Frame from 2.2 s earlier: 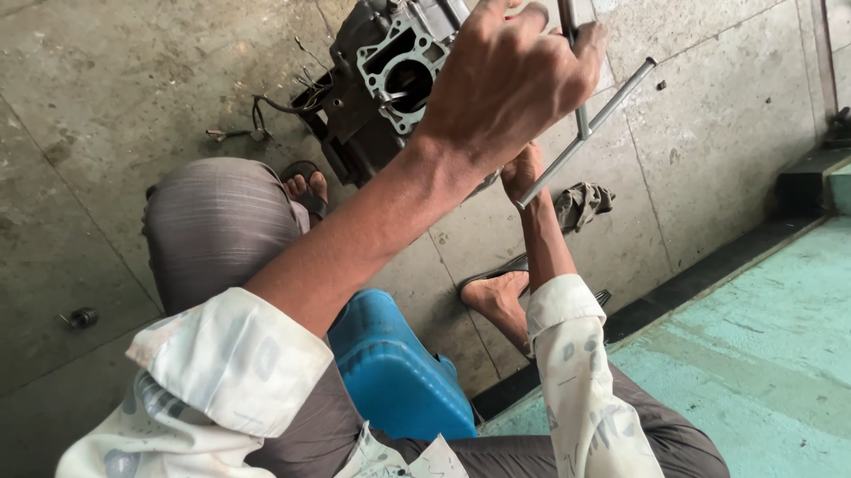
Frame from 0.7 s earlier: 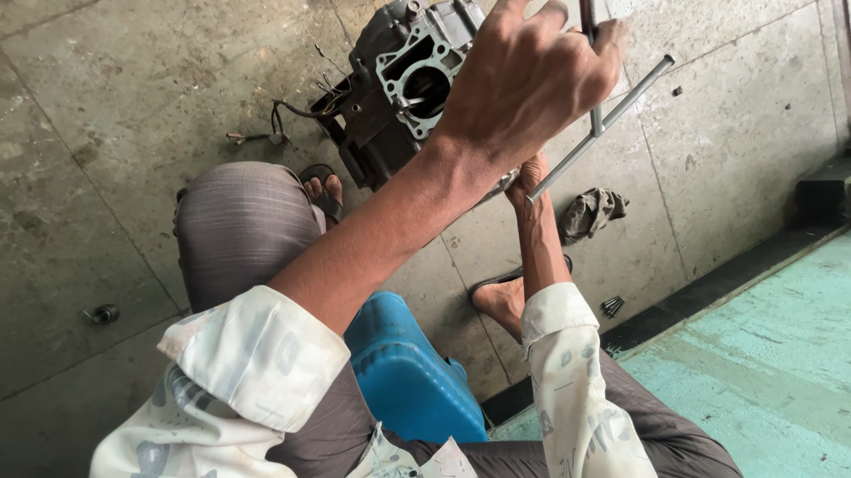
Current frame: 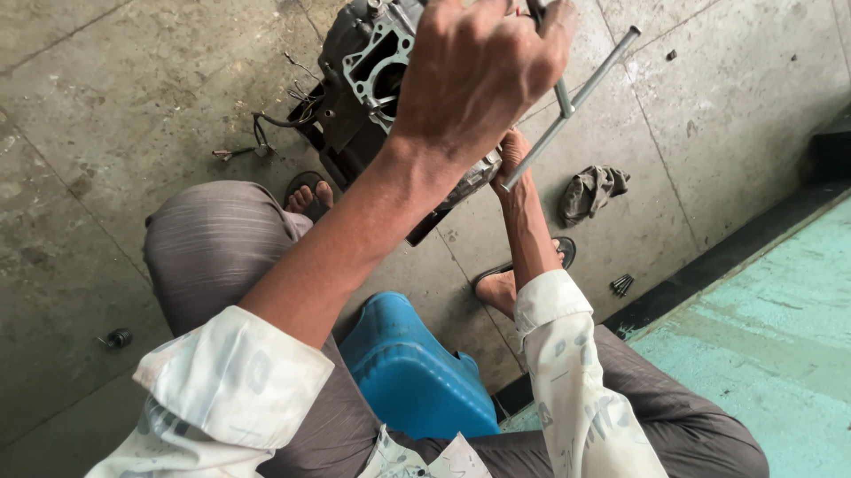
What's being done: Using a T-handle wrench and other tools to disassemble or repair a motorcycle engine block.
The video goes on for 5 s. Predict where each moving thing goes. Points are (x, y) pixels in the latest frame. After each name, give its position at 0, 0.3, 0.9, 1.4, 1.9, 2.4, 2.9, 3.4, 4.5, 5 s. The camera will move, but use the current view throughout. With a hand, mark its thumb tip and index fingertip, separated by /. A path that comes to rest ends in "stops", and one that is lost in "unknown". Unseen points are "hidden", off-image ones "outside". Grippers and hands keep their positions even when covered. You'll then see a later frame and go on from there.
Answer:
metal T-handle socket wrench: (560, 90) (566, 80) (580, 85) (591, 88) (404, 103) (494, 104) (482, 119) (585, 229) (472, 297) (453, 282)
long steel bolt: hidden hidden (518, 140) (650, 285) (623, 282) hidden hidden hidden hidden hidden
left hand: (535, 4)/outside outside/(506, 46) unknown
right hand: (491, 123)/(481, 118) (493, 121)/(486, 120) (528, 150)/(534, 146) (652, 291)/(655, 293) (625, 289)/(628, 288) (615, 272)/(638, 283) (606, 210)/(637, 209) (548, 274)/(599, 215) (500, 356)/(473, 335) (470, 362)/(445, 341)

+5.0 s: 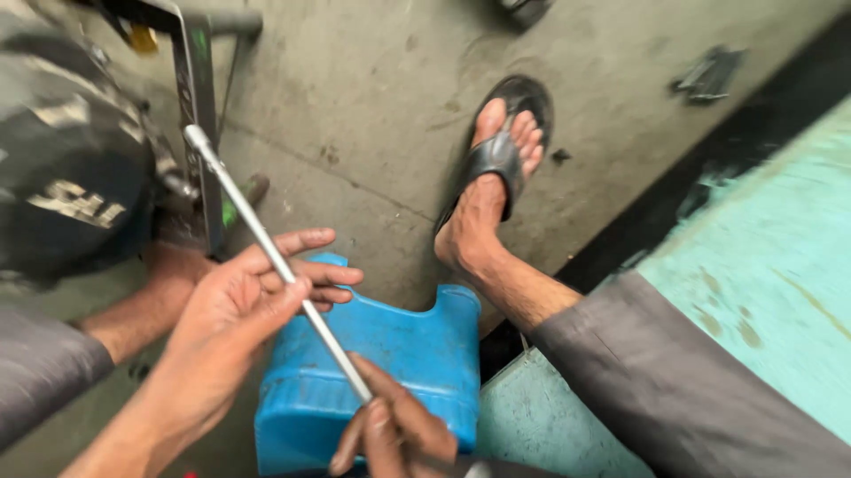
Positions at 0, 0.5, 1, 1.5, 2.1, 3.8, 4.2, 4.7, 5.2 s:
metal T-handle socket wrench: (308, 308) (356, 257) (403, 205) (383, 195) hidden (373, 110) (325, 129) (315, 107) (293, 109)
left hand: (306, 286)/(333, 240) (259, 265)/(307, 115) (340, 156)/(361, 122) (298, 302)/(325, 259) outside (149, 112)/(180, 92) (301, 101)/(322, 100) (316, 103)/(325, 104) (290, 95)/(293, 98)

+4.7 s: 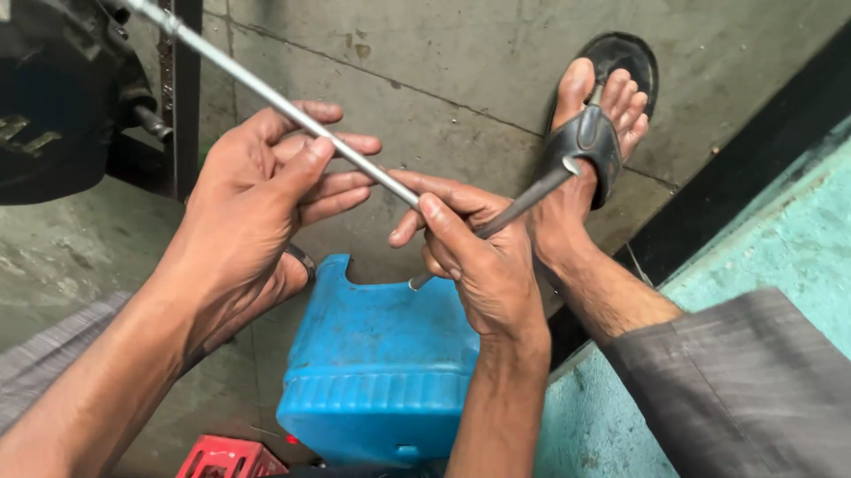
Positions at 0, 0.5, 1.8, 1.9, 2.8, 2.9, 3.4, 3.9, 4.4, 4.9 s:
metal T-handle socket wrench: (326, 138) (297, 141) (302, 135) (291, 123) (427, 174) (419, 171) (533, 215) (473, 334) (395, 234) (414, 236)
left hand: (325, 134)/(343, 121) (287, 122)/(297, 115) (337, 146)/(273, 116) (446, 198)/(385, 134) (463, 282)/(505, 279) (459, 243)/(492, 219) (489, 157)/(490, 158) (406, 281)/(437, 270) (423, 322)/(474, 260) (438, 272)/(441, 269)
right hand: (426, 203)/(400, 176) (392, 199)/(356, 177) (385, 202)/(348, 177) (396, 219)/(374, 192) (535, 229)/(507, 160) (539, 241)/(505, 190) (572, 344)/(572, 241) (528, 409)/(449, 334) (444, 297)/(443, 275) (531, 318)/(550, 241)

